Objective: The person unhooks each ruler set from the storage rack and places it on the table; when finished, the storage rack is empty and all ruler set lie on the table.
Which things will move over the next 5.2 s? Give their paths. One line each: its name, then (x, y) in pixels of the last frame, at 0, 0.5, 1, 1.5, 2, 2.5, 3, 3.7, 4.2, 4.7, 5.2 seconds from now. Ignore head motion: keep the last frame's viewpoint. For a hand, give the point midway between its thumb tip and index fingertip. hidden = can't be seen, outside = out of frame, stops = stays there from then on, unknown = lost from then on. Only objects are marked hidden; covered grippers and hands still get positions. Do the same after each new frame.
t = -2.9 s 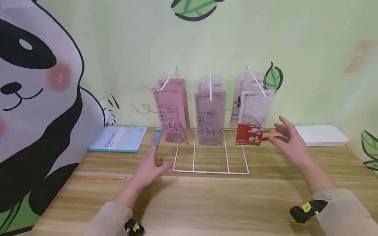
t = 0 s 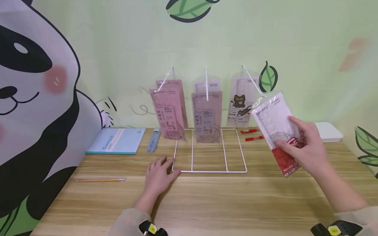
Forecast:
red and white ruler set pack: (281, 134) (292, 139) (287, 156) (276, 163) (269, 169) (265, 173) stops
right hand: (274, 129) (285, 132) (278, 146) (266, 154) (260, 159) (255, 163) (256, 164) (255, 148) (248, 126) (241, 112) (236, 106)

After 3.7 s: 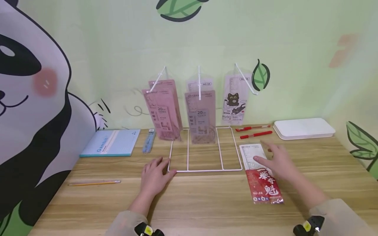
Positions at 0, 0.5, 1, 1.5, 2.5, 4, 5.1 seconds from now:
white ruler set pack with cats: (236, 100) (236, 100) (236, 100) (232, 100) (234, 109) (260, 131) (280, 141)
right hand: (250, 146) (242, 124) (235, 111) (230, 104) (226, 111) (250, 126) (266, 133)

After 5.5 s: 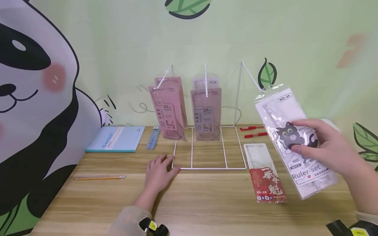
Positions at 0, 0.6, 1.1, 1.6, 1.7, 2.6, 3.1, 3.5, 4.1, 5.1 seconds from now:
white ruler set pack with cats: (294, 142) (307, 144) (303, 161) (296, 169) (296, 170) (296, 171) (295, 172) (291, 167) stops
right hand: (282, 133) (291, 131) (287, 145) (279, 154) (279, 155) (278, 157) (280, 156) (271, 144) (235, 136) (205, 129)

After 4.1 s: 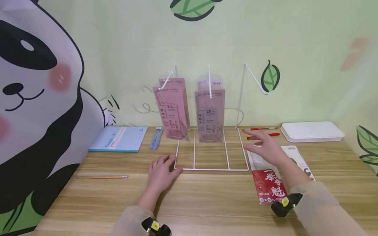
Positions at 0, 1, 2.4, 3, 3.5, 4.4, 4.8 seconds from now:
grey-purple ruler set pack: (210, 116) (210, 116) (225, 125) (231, 128) (233, 130) (251, 136) (274, 135)
right hand: (237, 137) (208, 129) (224, 123) (230, 126) (232, 128) (249, 132) (268, 130)

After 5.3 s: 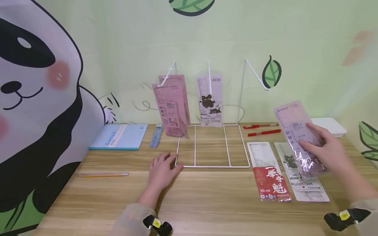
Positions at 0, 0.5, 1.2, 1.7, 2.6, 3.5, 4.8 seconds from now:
grey-purple ruler set pack: (301, 138) (316, 147) (334, 162) (334, 169) (332, 172) (335, 171) (335, 171)
right hand: (293, 130) (307, 136) (320, 148) (318, 155) (316, 160) (280, 142) (224, 127)

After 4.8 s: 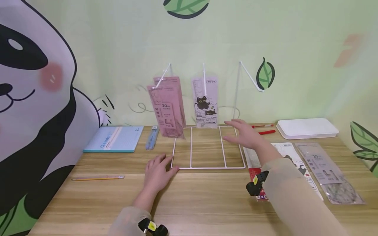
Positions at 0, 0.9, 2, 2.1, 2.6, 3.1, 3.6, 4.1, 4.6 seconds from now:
white ruler set pack with cats: (206, 103) (203, 103) (215, 114) (217, 116) (221, 122) (223, 126) (225, 131) (231, 132) (249, 138)
right hand: (220, 129) (201, 115) (213, 112) (214, 112) (217, 118) (221, 122) (223, 127) (229, 127) (243, 131)

